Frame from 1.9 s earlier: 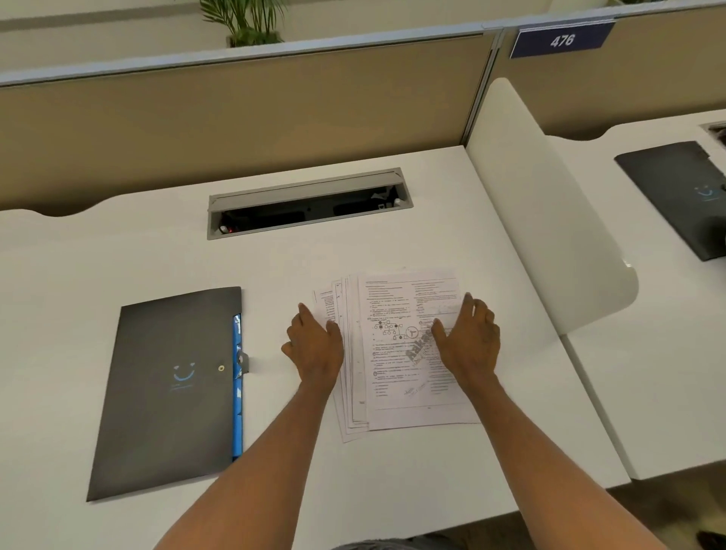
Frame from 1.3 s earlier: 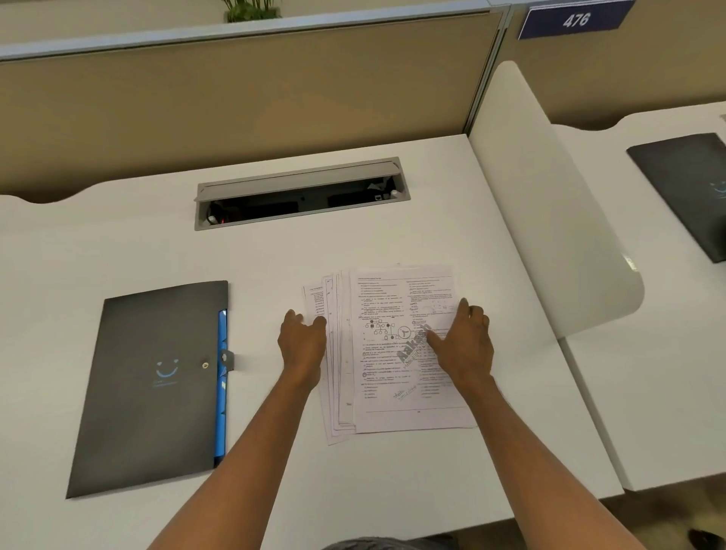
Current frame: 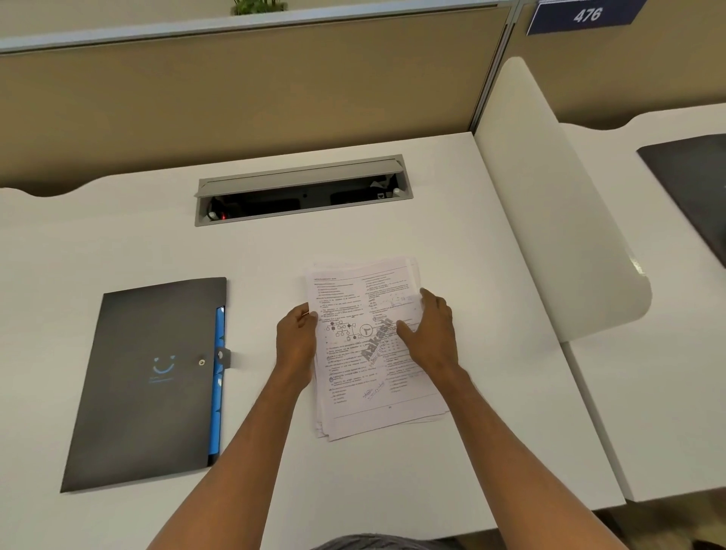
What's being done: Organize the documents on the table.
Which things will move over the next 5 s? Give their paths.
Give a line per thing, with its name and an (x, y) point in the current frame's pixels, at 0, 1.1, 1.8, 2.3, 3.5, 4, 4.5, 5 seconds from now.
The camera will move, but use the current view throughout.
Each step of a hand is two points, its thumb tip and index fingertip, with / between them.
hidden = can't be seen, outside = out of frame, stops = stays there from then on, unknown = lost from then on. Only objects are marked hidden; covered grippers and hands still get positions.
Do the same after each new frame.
stack of printed papers: (372, 346) (370, 297) (378, 295) (372, 292) (363, 295) (374, 283) (375, 294) (375, 308)
left hand: (314, 319)/(324, 307) (332, 281)/(333, 264) (350, 304)/(344, 278) (343, 306)/(339, 287) (268, 281)/(290, 279) (322, 304)/(319, 282) (325, 310)/(319, 289) (316, 307)/(319, 299)
right hand: (398, 323)/(424, 293) (402, 286)/(400, 272) (395, 305)/(405, 278) (401, 312)/(403, 294) (419, 313)/(422, 292) (428, 303)/(429, 293) (420, 318)/(433, 295) (430, 313)/(436, 296)

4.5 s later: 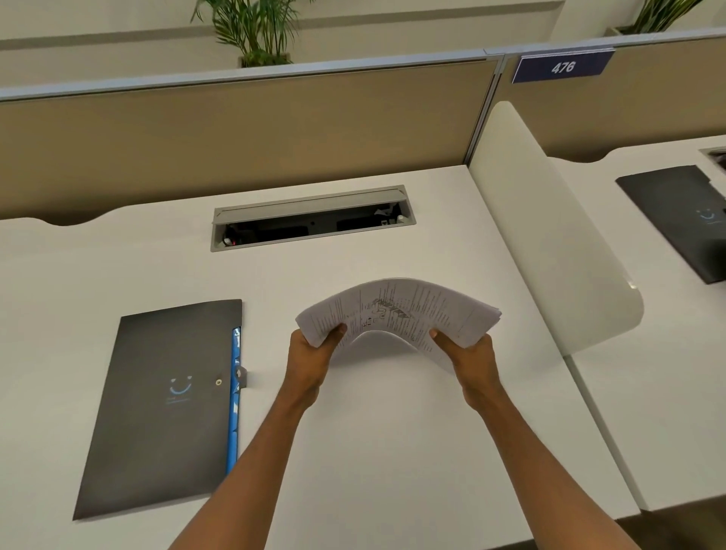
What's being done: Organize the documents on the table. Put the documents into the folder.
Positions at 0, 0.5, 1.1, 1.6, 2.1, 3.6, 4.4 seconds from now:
stack of printed papers: (389, 311) (390, 323) (363, 348) (329, 358) (284, 379) (310, 380) (276, 365)
black smiley folder with blue dividers: (167, 403) (167, 403) (167, 403) (167, 403) (167, 403) (170, 400) (137, 403)
left hand: (343, 327)/(337, 306) (335, 323)/(338, 315) (306, 329)/(308, 337) (256, 325)/(198, 290) (242, 371)/(244, 351) (231, 396)/(177, 372) (146, 386)/(164, 365)
right hand: (432, 332)/(443, 311) (442, 327)/(447, 311) (392, 323)/(380, 310) (361, 344)/(358, 344) (317, 374)/(316, 363) (332, 379)/(332, 371) (304, 356)/(302, 349)

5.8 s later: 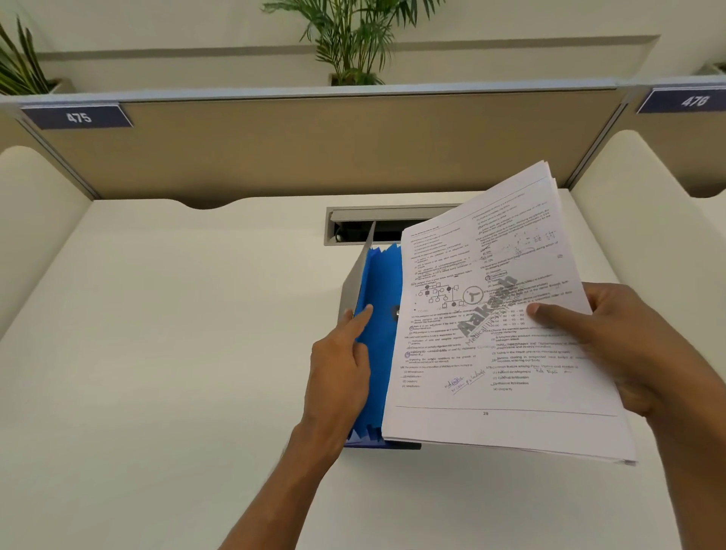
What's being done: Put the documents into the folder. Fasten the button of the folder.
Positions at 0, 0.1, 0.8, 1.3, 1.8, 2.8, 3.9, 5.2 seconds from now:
stack of printed papers: (490, 321) (484, 322) (415, 313) (383, 329) (375, 294) (375, 327) hidden hidden
black smiley folder with blue dividers: (372, 340) (371, 338) (360, 341) (376, 340) (384, 334) (378, 333) (393, 338) (418, 371)
left hand: (354, 338)/(365, 303) (358, 338)/(366, 306) (347, 332)/(354, 298) (347, 334)/(355, 297) (349, 333)/(359, 295) (339, 331)/(345, 299) (404, 339)/(407, 321) (444, 403)/(431, 361)
right hand: (528, 311)/(522, 305) (523, 310)/(515, 305) (437, 287)/(437, 288) (400, 315)/(406, 313) (380, 323)/(375, 327) (402, 281)/(414, 294) (446, 307)/(425, 316) (488, 364)/(483, 371)

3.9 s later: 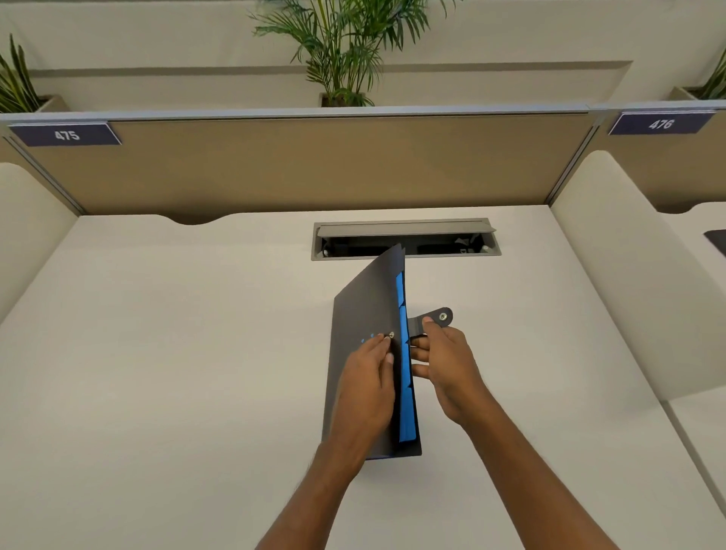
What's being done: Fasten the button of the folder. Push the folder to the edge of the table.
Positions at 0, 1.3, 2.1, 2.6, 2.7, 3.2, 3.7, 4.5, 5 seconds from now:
black smiley folder with blue dividers: (373, 354) (398, 389) (396, 389) (395, 389) (395, 388) (395, 390) (398, 388) (392, 391) (317, 350)
left hand: (386, 354)/(389, 336) (428, 418)/(416, 376) (428, 418)/(414, 376) (428, 418)/(414, 376) (428, 418)/(415, 376) (428, 418)/(415, 376) (397, 398)/(371, 359) (361, 398)/(330, 381) (285, 360)/(256, 348)
right hand: (428, 322)/(407, 331) (472, 378)/(467, 385) (440, 384)/(442, 378) (443, 387)/(442, 380) (444, 394)/(442, 384) (438, 412)/(442, 388) (448, 393)/(472, 374) (431, 399)/(450, 378) (355, 357)/(371, 336)

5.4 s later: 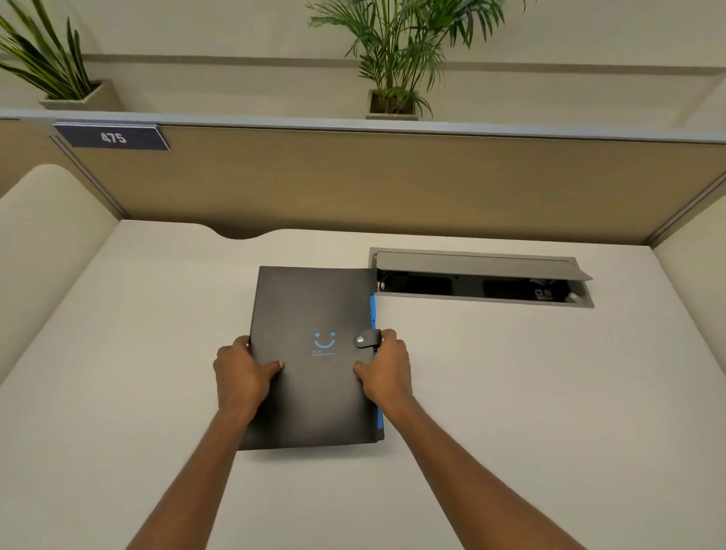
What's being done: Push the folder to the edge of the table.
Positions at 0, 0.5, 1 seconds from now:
black smiley folder with blue dividers: (314, 353) (298, 298) (297, 298)
left hand: (282, 365)/(254, 348) (269, 303)/(247, 287) (263, 307)/(240, 294)
right hand: (360, 364)/(375, 342) (334, 309)/(352, 290) (336, 310)/(353, 294)

